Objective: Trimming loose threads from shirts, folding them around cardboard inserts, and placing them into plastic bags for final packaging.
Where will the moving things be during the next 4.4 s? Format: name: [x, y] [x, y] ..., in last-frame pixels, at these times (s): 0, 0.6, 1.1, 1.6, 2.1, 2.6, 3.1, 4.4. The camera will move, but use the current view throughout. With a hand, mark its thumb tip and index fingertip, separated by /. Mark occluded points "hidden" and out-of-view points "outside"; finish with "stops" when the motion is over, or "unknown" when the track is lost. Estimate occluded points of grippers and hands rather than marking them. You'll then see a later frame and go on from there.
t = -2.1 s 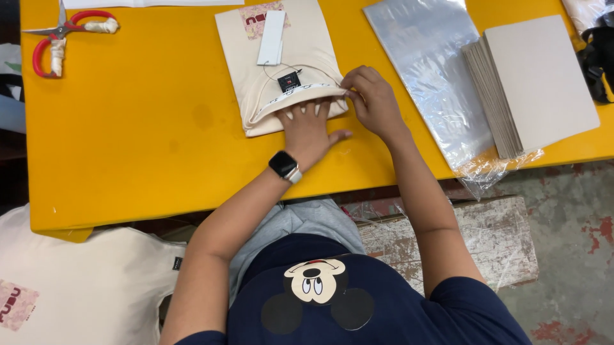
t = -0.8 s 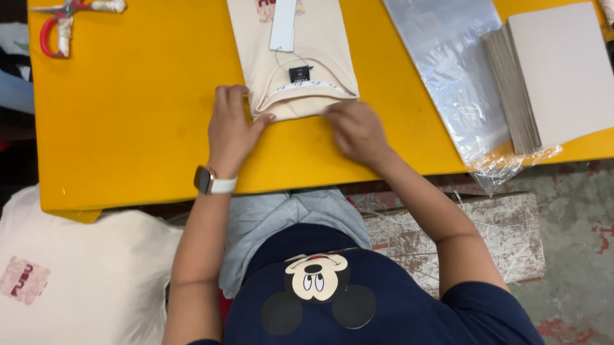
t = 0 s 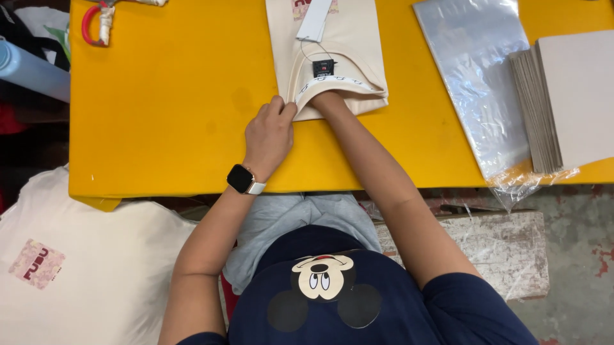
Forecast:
folded cream T-shirt with tags: [328, 50] [328, 56] [327, 47] [327, 49] [348, 83] [383, 94] [383, 93] [420, 95]
white paper sheet: outside outside outside outside outside outside outside [288, 120]
left hand: [286, 120]/[292, 114] [292, 122]/[290, 120] [375, 108]/[363, 101] [345, 128]/[357, 101] [356, 138]/[360, 118] outside outside [288, 108]/[290, 73]
right hand: [283, 96]/[289, 88] [383, 101]/[387, 89] [389, 106]/[390, 103] [385, 116]/[380, 112] [383, 109]/[361, 110] [416, 119]/[423, 103] [415, 116]/[420, 99] [457, 124]/[456, 97]

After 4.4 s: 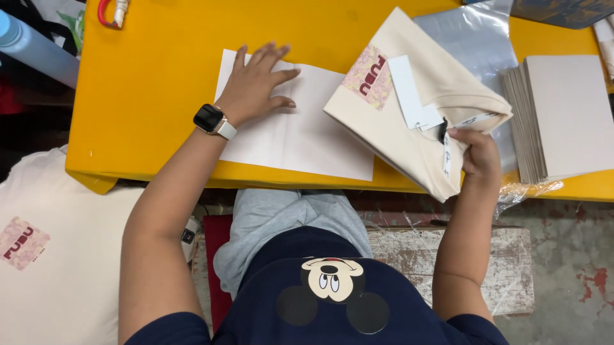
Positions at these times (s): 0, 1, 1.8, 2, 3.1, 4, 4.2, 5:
folded cream T-shirt with tags: [417, 105] [359, 134] [348, 133] [341, 140] [347, 133] [324, 121] [324, 122] [330, 136]
white paper sheet: [293, 115] [272, 113] [278, 106] [268, 112] [319, 118] [315, 91] [315, 93] [328, 102]
left hand: [292, 108]/[296, 76] [285, 111]/[295, 86] [240, 97]/[213, 95] [242, 119]/[211, 106] [345, 168]/[351, 158] [300, 156]/[319, 138] [330, 103]/[324, 75] [331, 116]/[306, 81]
right hand: [451, 134]/[451, 110] [395, 138]/[392, 127] [376, 137]/[391, 131] [359, 135]/[372, 128] [351, 138]/[357, 117] [342, 145]/[342, 109] [340, 145]/[342, 112] [374, 73]/[380, 55]

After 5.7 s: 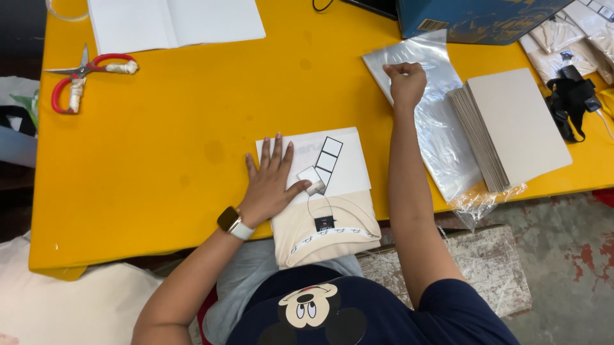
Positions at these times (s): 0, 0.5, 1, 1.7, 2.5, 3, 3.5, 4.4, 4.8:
white paper sheet: [315, 165] [315, 165] [315, 165] [315, 165] [315, 165] [315, 165] [315, 165] [310, 164] [304, 176]
clear plastic bag: [427, 115] [374, 74] [261, 59] [261, 73] [274, 67] [272, 65] [300, 78] [312, 109] [292, 125]
left hand: [309, 180]/[291, 141] [320, 122]/[301, 89] [201, 14]/[169, 10] [272, 119]/[262, 99] [258, 101]/[269, 94] [261, 83]/[266, 79] [293, 109]/[300, 102] [245, 133]/[253, 138] [247, 183]/[252, 185]
right hand: [384, 65]/[389, 71] [326, 58]/[327, 58] [322, 71]/[313, 73] [297, 117]/[299, 85] [323, 101]/[315, 87] [312, 86]/[312, 82] [368, 106]/[362, 107] [347, 171]/[343, 152] [349, 182]/[339, 164]

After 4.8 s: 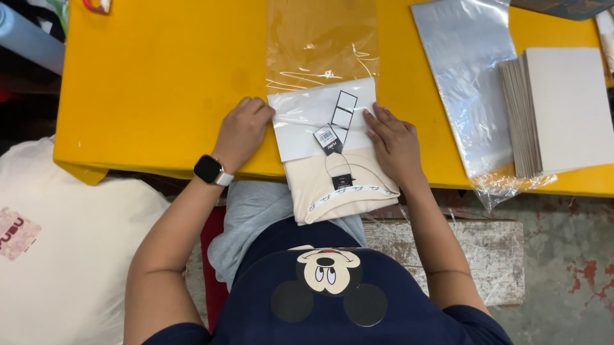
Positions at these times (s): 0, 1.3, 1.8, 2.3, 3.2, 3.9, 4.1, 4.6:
folded cream T-shirt with tags: [333, 151] [335, 109] [320, 81] [318, 129] [333, 147] [386, 1] [353, 37] [348, 46]
white paper sheet: [324, 119] [329, 75] [309, 46] [294, 150] [329, 177] [345, 68] [351, 24] [348, 36]
clear plastic bag: [322, 58] [337, 104] [332, 100] [334, 119] [337, 124] [385, 1] [353, 49] [349, 73]
left hand: [266, 113]/[270, 118] [342, 210]/[367, 197] [300, 46]/[305, 29] [273, 189]/[264, 178] [297, 88]/[285, 86] unknown
right hand: [370, 131]/[363, 112] [364, 167]/[354, 159] [418, 156]/[375, 141] [507, 136]/[526, 122] [394, 98]/[397, 104] [464, 11]/[471, 15] [410, 85]/[407, 79] [341, 148]/[334, 141]

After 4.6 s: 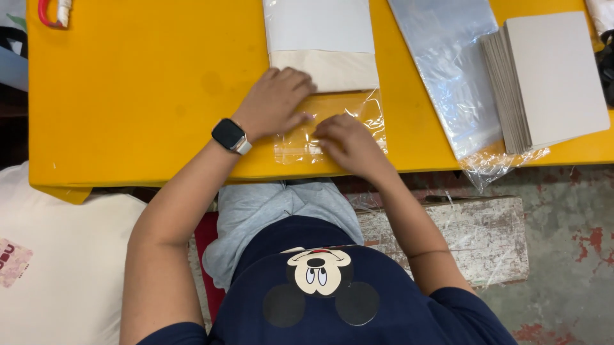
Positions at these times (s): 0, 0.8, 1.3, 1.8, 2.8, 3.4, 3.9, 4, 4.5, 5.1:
folded cream T-shirt with tags: [320, 34] [321, 32] [320, 33] [323, 33] [331, 21] [332, 24] [330, 26] [329, 27] [328, 27] [323, 26]
white paper sheet: [319, 23] [317, 22] [316, 22] [320, 24] [327, 15] [329, 13] [327, 16] [326, 17] [325, 18] [321, 17]
clear plastic bag: [323, 62] [326, 61] [326, 60] [327, 59] [333, 45] [334, 53] stops
left hand: [308, 114]/[311, 89] [317, 110]/[319, 106] [326, 110]/[322, 115] [310, 89]/[323, 73] [287, 68]/[292, 56] [295, 61]/[280, 43] [283, 64]/[269, 53] stops
right hand: [323, 140]/[316, 134] [337, 108]/[359, 82] [369, 180]/[361, 176] [330, 124]/[317, 111] [310, 102]/[290, 82] [306, 108]/[291, 83] [302, 106]/[293, 82] [304, 106]/[297, 83] [300, 106]/[294, 82] [297, 108]/[296, 82]

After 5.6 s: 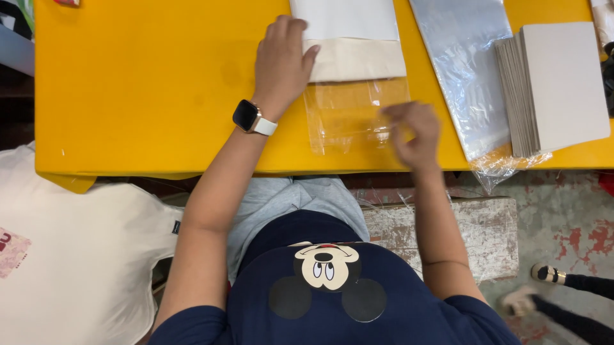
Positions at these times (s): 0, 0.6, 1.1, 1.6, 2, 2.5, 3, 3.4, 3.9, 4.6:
clear plastic bag: [351, 58] [351, 58] [355, 79] [375, 56] [370, 55] [359, 83] [363, 84] [362, 81] [369, 76] [369, 76]
thin clear adhesive backing strip: hidden [349, 148] [359, 152] [363, 142] [371, 145] [367, 148] [364, 149] [373, 151] hidden hidden
left hand: [318, 52]/[306, 30] [312, 107]/[321, 67] [326, 111]/[332, 74] [339, 93]/[352, 55] [335, 105]/[346, 68] [329, 109]/[342, 73] [330, 110]/[345, 72] [331, 108]/[345, 71] [337, 118]/[349, 81] [341, 104]/[358, 68]
right hand: [388, 117]/[380, 111] [413, 110]/[396, 83] [312, 152]/[307, 144] [307, 146]/[304, 136] [312, 142]/[313, 137] [325, 141]/[319, 139] [310, 150]/[309, 149] [406, 192]/[404, 194] [554, 179]/[514, 150] [428, 105]/[428, 81]

